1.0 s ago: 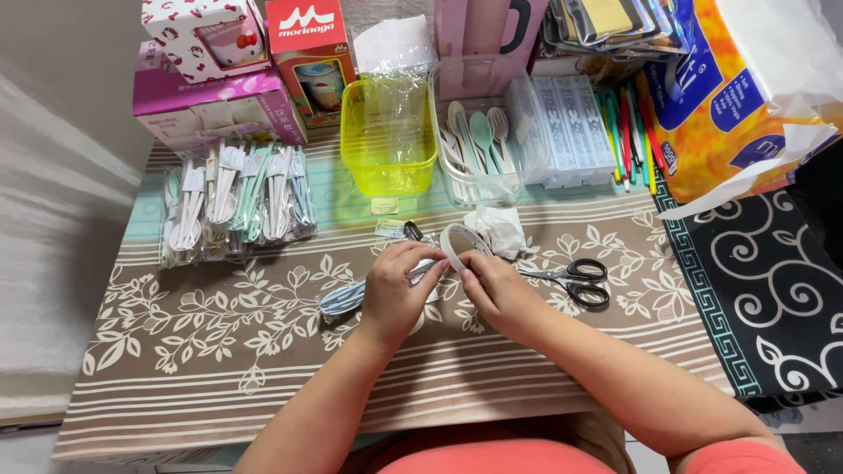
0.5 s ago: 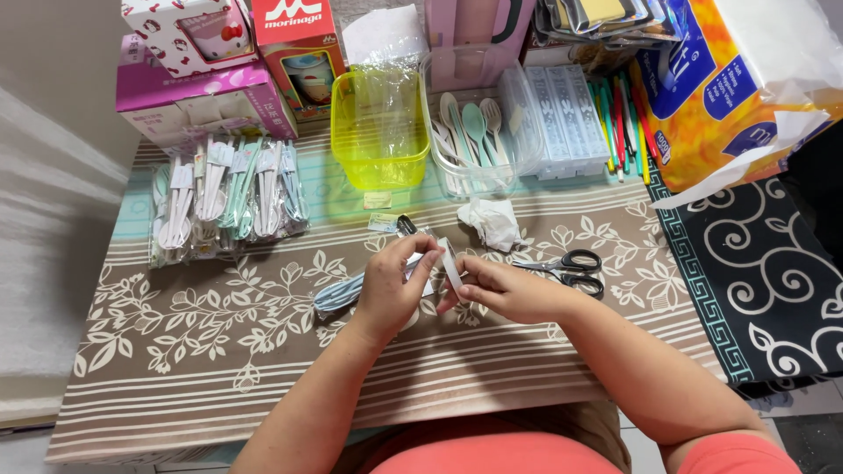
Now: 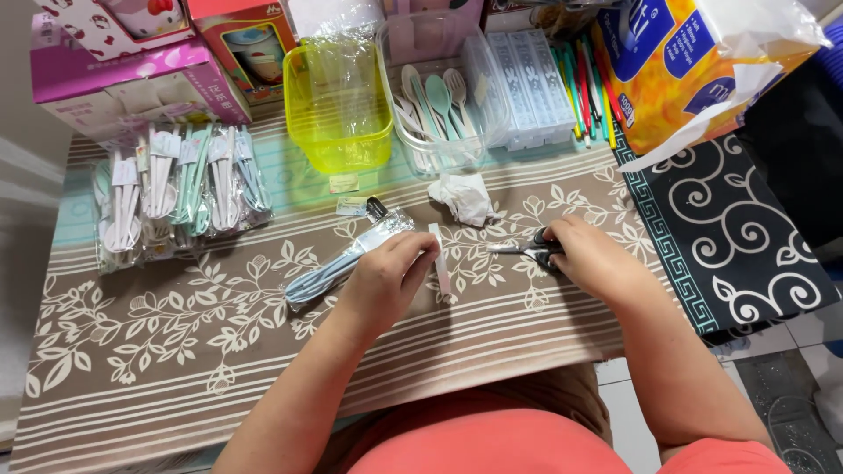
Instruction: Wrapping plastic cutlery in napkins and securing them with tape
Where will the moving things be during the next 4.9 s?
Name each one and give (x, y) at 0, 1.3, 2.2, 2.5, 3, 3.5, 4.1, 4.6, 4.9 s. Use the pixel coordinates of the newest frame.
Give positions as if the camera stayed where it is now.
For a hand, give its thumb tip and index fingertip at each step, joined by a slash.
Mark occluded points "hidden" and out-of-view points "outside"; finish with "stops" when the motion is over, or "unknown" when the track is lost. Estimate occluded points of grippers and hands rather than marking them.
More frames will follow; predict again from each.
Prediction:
black-handled scissors: (535, 250) (493, 257) (534, 239) (552, 258) stops
plastic-wrapped blue cutlery set: (345, 265) (345, 265) (345, 265) (345, 265) (359, 245) (443, 282) (438, 295) (442, 287) (439, 288)
left hand: (430, 254)/(438, 249) (440, 256)/(446, 244) (454, 291)/(432, 295) (450, 288)/(439, 290) (352, 263)/(347, 241) (437, 280)/(418, 230) (433, 262)/(432, 243) (425, 248)/(426, 234) (420, 249)/(432, 249)
right hand: (554, 258)/(552, 241) (505, 272)/(508, 248) (520, 251)/(521, 233) (452, 286)/(456, 290) (474, 239)/(468, 231) (447, 276)/(469, 198) (455, 255)/(477, 183) (460, 240)/(485, 169) (465, 243)/(485, 215)

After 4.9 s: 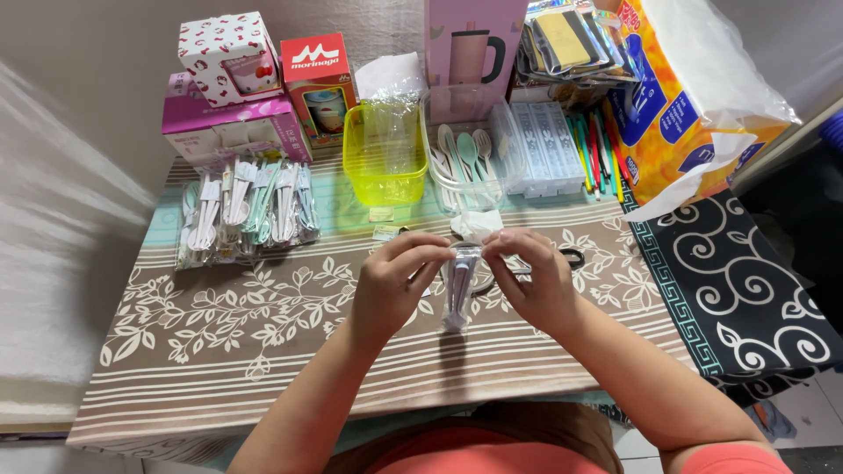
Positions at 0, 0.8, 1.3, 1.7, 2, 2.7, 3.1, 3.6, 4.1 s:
plastic-wrapped blue cutlery set: (458, 283) (454, 282) (453, 265) (451, 259) (452, 261) (466, 291) (446, 233) (436, 248) (437, 247)
left hand: (446, 252)/(455, 251) (451, 269)/(435, 226) (448, 260)/(442, 250) (452, 268)/(447, 258) (465, 282)/(470, 271) (447, 272)/(447, 261) (436, 204)/(410, 159) (442, 219)/(436, 199) (441, 219)/(436, 200)
right hand: (483, 254)/(499, 228) (474, 257)/(510, 204) (474, 270)/(464, 262) (467, 269)/(459, 266) (470, 271)/(472, 274) (475, 267)/(468, 265) (453, 258)/(448, 226) (431, 281)/(425, 264) (427, 281)/(422, 262)

